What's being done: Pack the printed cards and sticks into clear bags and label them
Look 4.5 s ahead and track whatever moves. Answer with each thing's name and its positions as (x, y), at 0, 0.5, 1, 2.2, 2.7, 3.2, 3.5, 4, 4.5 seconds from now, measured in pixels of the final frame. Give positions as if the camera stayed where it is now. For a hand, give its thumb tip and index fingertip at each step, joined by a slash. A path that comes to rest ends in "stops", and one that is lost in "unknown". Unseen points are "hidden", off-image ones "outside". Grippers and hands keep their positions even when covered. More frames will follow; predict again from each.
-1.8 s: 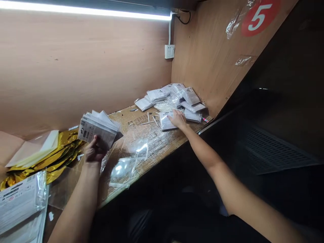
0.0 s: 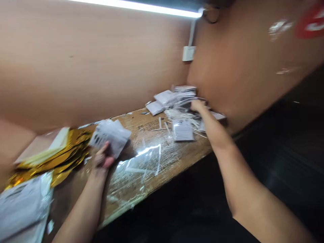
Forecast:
stack of printed cards: (110, 135) (124, 135) (104, 127) (110, 128) stops
bagged pack of cards: (183, 130) (183, 130) (183, 130) (183, 130) (183, 130) (183, 130) (183, 130) (178, 140) (154, 156)
bagged pack of cards: (23, 201) (23, 201) (23, 201) (23, 201) (39, 190) outside (110, 177) (120, 172) (112, 176)
left hand: (111, 143)/(109, 136) (93, 174)/(106, 163) (101, 141)/(95, 138) (81, 199)/(74, 191) (56, 189)/(19, 184) outside/(13, 168) (124, 168)/(110, 161) (138, 166)/(127, 155) (158, 173)/(154, 159)
right hand: (175, 106)/(178, 104) (121, 135)/(125, 125) unknown

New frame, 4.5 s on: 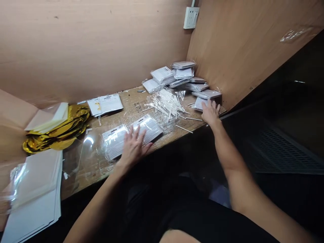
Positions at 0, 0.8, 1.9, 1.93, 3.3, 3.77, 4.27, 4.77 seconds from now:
bagged pack of cards: (147, 129) (145, 128) (142, 137) (142, 138) (137, 145) (127, 148) (122, 148) (122, 148)
bagged pack of cards: (204, 105) (232, 89) (167, 135) (167, 135) (158, 126) (149, 133) stops
clear bag of white sticks: (167, 105) (167, 105) (167, 105) (167, 105) (167, 105) (167, 105) (162, 102) (161, 99)
left hand: (149, 141)/(146, 131) (201, 132)/(197, 129) (133, 133)/(133, 127) (134, 132)/(134, 126) (147, 158)/(145, 141) (140, 159)/(141, 142) (141, 157)/(138, 138) (157, 150)/(164, 139)
right hand: (201, 110)/(201, 102) (238, 92)/(233, 90) (178, 141)/(170, 140) (178, 141)/(170, 139) (166, 137)/(162, 131) (161, 143)/(153, 138) (160, 124)/(157, 114) (158, 110)/(155, 107)

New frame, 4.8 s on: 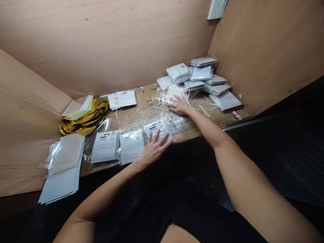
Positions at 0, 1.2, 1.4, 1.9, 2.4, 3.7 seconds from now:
bagged pack of cards: (194, 85) (194, 85) (194, 85) (194, 85) (194, 85) (180, 121)
clear bag of white sticks: (175, 97) (160, 95) (160, 98) (155, 95) hidden (146, 90)
left hand: (163, 148)/(172, 139) (167, 149)/(171, 131) unknown
right hand: (169, 108)/(167, 104) (153, 107)/(155, 109) (189, 122)/(189, 119) (160, 103)/(154, 100) unknown

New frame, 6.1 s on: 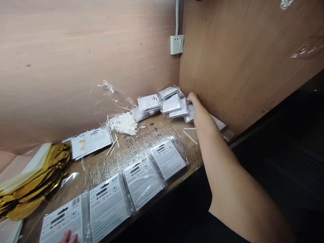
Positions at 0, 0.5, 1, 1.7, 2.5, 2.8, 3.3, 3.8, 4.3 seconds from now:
sheet of yellow barcode labels: hidden hidden (179, 123) outside outside outside outside outside outside
yellow barcode label: hidden hidden hidden hidden hidden hidden hidden (172, 156) (168, 169)

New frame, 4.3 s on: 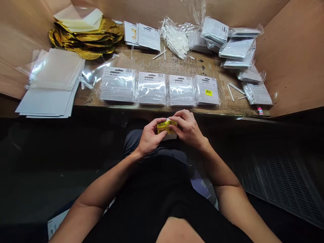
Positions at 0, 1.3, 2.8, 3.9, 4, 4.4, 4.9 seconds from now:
sheet of yellow barcode labels: (167, 128) (165, 142) (162, 135) (151, 128) (145, 124) (141, 128) (138, 122)
yellow barcode label: hidden hidden hidden hidden (155, 98) (152, 89) (152, 89)
left hand: (170, 132)/(167, 121) (166, 128)/(167, 127) (161, 123)/(161, 123) (141, 117)/(148, 118) (143, 119)/(143, 117) (135, 121)/(136, 117) (134, 119)/(136, 115)
right hand: (172, 125)/(170, 121) (170, 137)/(168, 139) (184, 89)/(188, 82) (158, 115)/(157, 119) (154, 99)/(157, 102) (153, 88)/(155, 87) (144, 123)/(143, 123)

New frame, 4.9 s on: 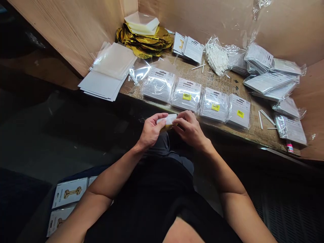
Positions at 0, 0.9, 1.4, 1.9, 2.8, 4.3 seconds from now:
sheet of yellow barcode labels: (167, 122) (149, 122) (107, 49) (125, 55) stops
bagged pack of cards: (267, 82) (267, 82) (267, 82) (267, 82) hidden (153, 73)
bagged pack of cards: (287, 108) (287, 108) (287, 108) (287, 108) hidden (287, 99)
left hand: (168, 119)/(168, 116) (146, 119)/(144, 112) (108, 49)/(101, 33) unknown
right hand: (173, 125)/(172, 125) (155, 83)/(160, 83) (168, 89)/(167, 87) (245, 115)/(238, 119) unknown

